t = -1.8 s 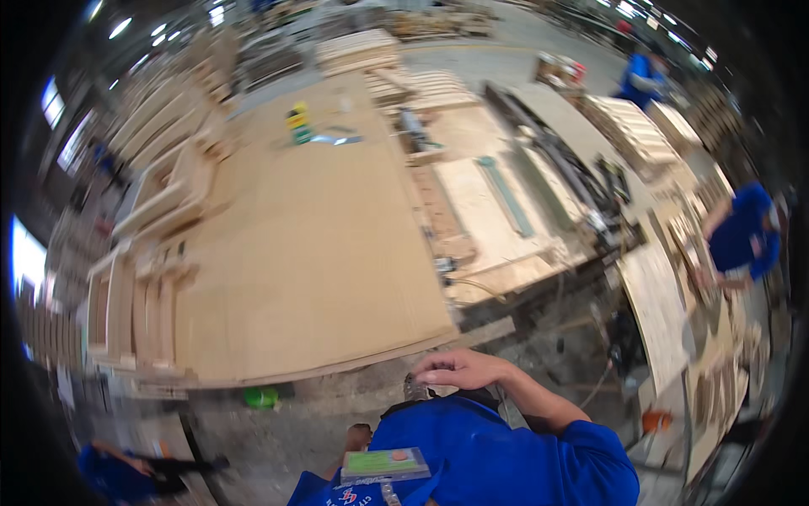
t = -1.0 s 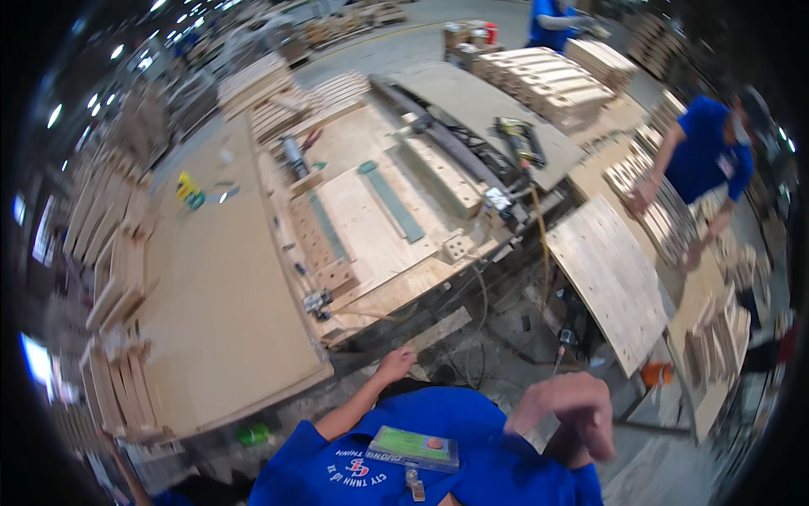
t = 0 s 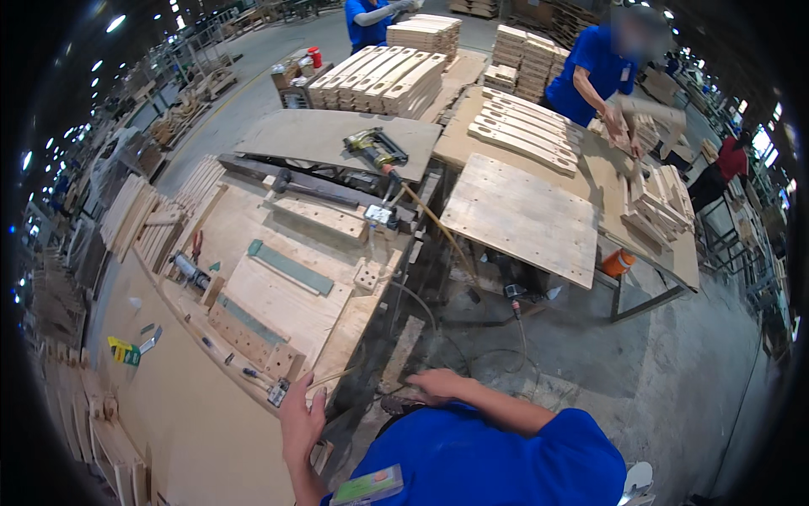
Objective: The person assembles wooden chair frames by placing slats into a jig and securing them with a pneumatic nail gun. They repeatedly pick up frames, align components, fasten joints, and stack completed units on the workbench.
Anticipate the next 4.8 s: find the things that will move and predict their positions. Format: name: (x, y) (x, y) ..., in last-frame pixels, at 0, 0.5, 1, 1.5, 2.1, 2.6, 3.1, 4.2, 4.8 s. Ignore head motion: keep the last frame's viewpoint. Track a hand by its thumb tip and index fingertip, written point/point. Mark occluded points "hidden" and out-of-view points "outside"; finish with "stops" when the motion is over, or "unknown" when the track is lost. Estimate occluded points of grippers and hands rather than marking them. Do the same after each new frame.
left hand: (319, 396)/(308, 377) (294, 412)/(280, 398) (282, 416)/(277, 408) (216, 368)/(199, 364) (213, 353)/(189, 355) (219, 347)/(197, 351) (218, 355)/(201, 356) (222, 353)/(201, 348) (220, 348)/(200, 356)
right hand: (409, 399)/(406, 382) (431, 388)/(438, 380) (439, 382)/(444, 376) (452, 370)/(457, 371) (482, 340)/(479, 337) (492, 340)/(480, 304) (487, 337)/(467, 305) unknown

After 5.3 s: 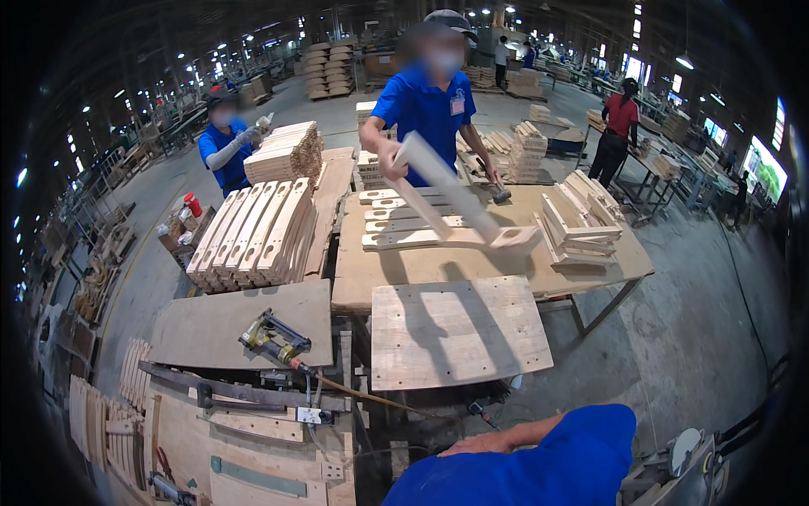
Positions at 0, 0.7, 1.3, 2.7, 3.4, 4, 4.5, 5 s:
wooden chair frame: (449, 205) (449, 205) (457, 311) (239, 464) (239, 502) (225, 504) outside (229, 500)
left hand: outside outside outside (295, 503)/(285, 496) outside outside outside (264, 491)/(266, 493)
right hand: (470, 476)/(437, 456) (468, 472)/(437, 455) (464, 360)/(467, 345) (238, 432)/(242, 425) (266, 463)/(260, 445) outside/(284, 503) outside/(281, 503) (300, 463)/(283, 446)

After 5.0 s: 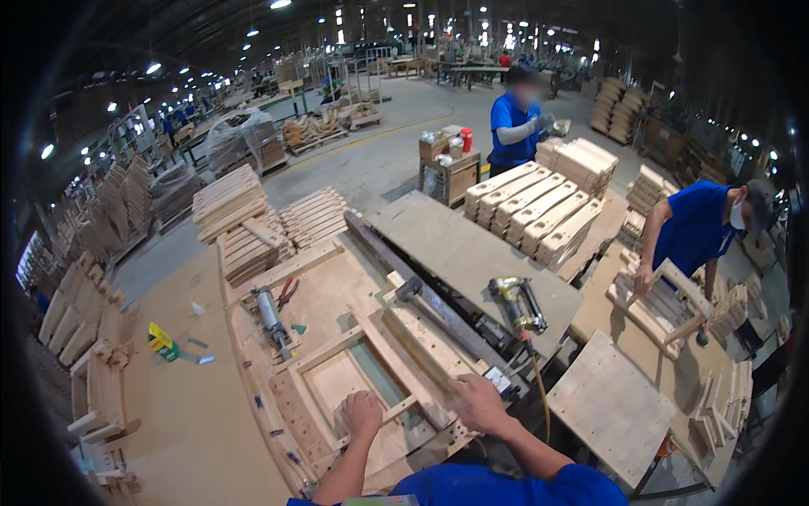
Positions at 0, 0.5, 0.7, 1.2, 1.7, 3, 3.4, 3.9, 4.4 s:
black rubber mallet: (425, 309) (425, 309) (425, 309) (425, 309) (425, 309) (425, 309) (409, 316) (509, 303) (483, 350)
right hand: (449, 405)/(452, 382) (488, 377)/(491, 372) (487, 381)/(490, 377) (484, 382)/(488, 376) (485, 380)/(489, 375) (455, 347)/(458, 342) (418, 338)/(426, 332) (469, 374)/(459, 374) (470, 404)/(465, 410)

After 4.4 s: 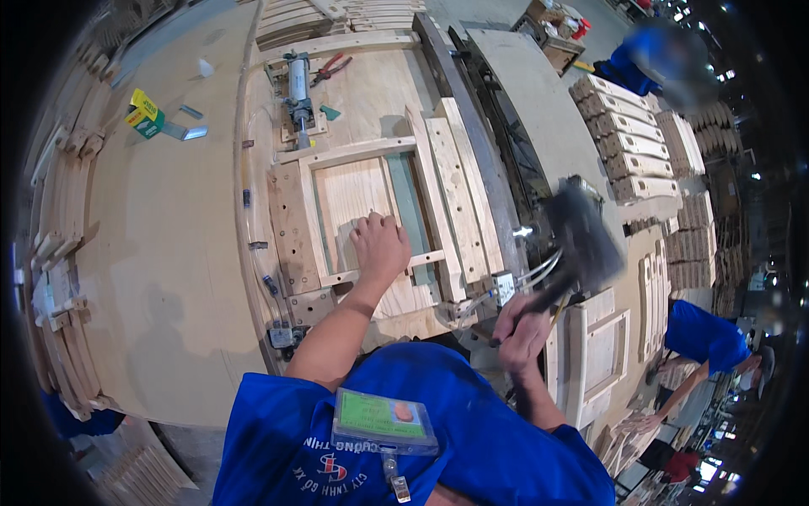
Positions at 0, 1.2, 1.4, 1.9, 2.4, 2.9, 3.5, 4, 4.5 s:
black rubber mallet: (569, 259) (531, 6) (448, 132) (447, 140) (486, 145) stops
yellow and black pneumatic nail gun: (585, 218) (585, 218) (585, 218) (585, 218) (585, 218) (585, 218) (586, 214) (589, 247) (553, 286)
left hand: (401, 231)/(392, 226) (406, 229)/(395, 223) (413, 231)/(402, 224) (410, 230)/(397, 221) (405, 231)/(394, 225) (403, 228)/(391, 222) (438, 242)/(422, 248) (432, 243)/(417, 249) (448, 267)/(441, 265)
right hand: (525, 312)/(506, 308) (490, 78)/(465, 104) (455, 167)/(451, 190) (455, 170)/(453, 193) (483, 173)/(491, 181) (530, 194)/(544, 185) (566, 208)/(587, 198) (579, 238)/(580, 237) (560, 279)/(545, 276)

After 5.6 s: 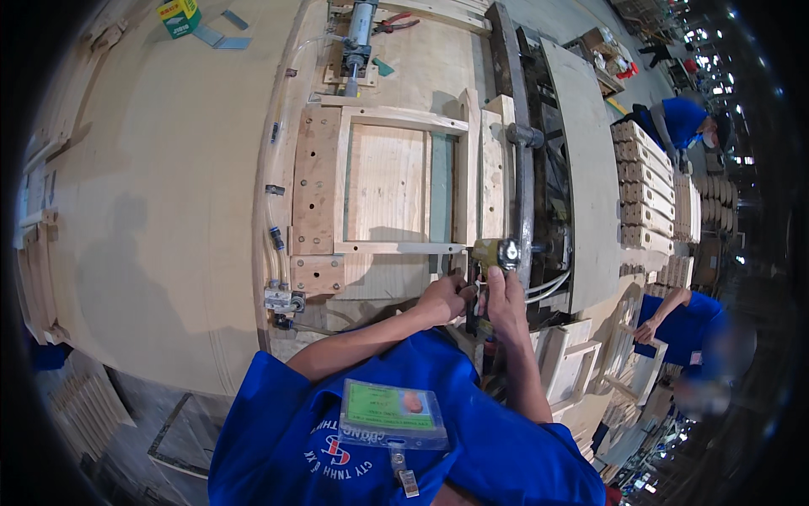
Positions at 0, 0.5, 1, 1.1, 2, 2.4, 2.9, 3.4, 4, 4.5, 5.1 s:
yellow and black pneumatic nail gun: (493, 276) (501, 159) (488, 146) (491, 142) (384, 109) (398, 139) (384, 229) (384, 236) (563, 265) (592, 247) (596, 244)
left hand: (475, 284)/(466, 294) (483, 176)/(472, 180) (480, 170)/(468, 179) (481, 169)/(469, 178) (403, 129)/(404, 133) (416, 161)/(417, 161) (411, 245)/(416, 241) (418, 245)/(418, 240) (307, 274)/(303, 264) (337, 277)/(331, 268) (411, 254)/(411, 236)
right hand: (496, 265)/(484, 270) (505, 137)/(492, 148) (490, 129)/(482, 142) (489, 128)/(482, 141) (393, 119)/(394, 107) (406, 152)/(400, 138) (396, 246)/(371, 232) (392, 251)/(373, 237) (556, 256)/(551, 255) (586, 246)/(603, 236) (504, 303)/(497, 297)

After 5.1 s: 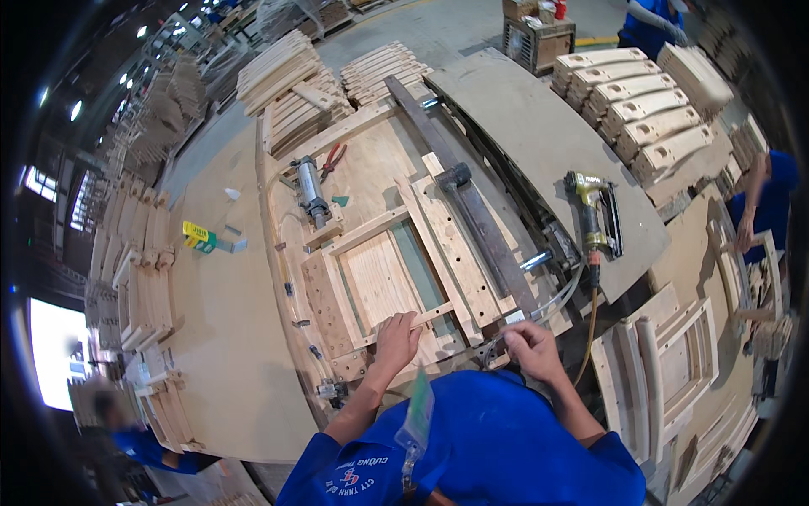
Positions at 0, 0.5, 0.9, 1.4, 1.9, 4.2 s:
wooden chair frame: (389, 275) (395, 275) (396, 269) (272, 249) (234, 366) (239, 405)
left hand: (421, 329)/(414, 314) (430, 324)/(421, 313) (428, 313)/(417, 296) (320, 328)/(293, 284) (237, 409)/(240, 409) (250, 437)/(247, 441)
right hand: (503, 338)/(499, 334) (493, 336)/(496, 323) (457, 282)/(455, 280) (371, 349)/(357, 282) (413, 389)/(389, 358) (435, 411)/(432, 384)

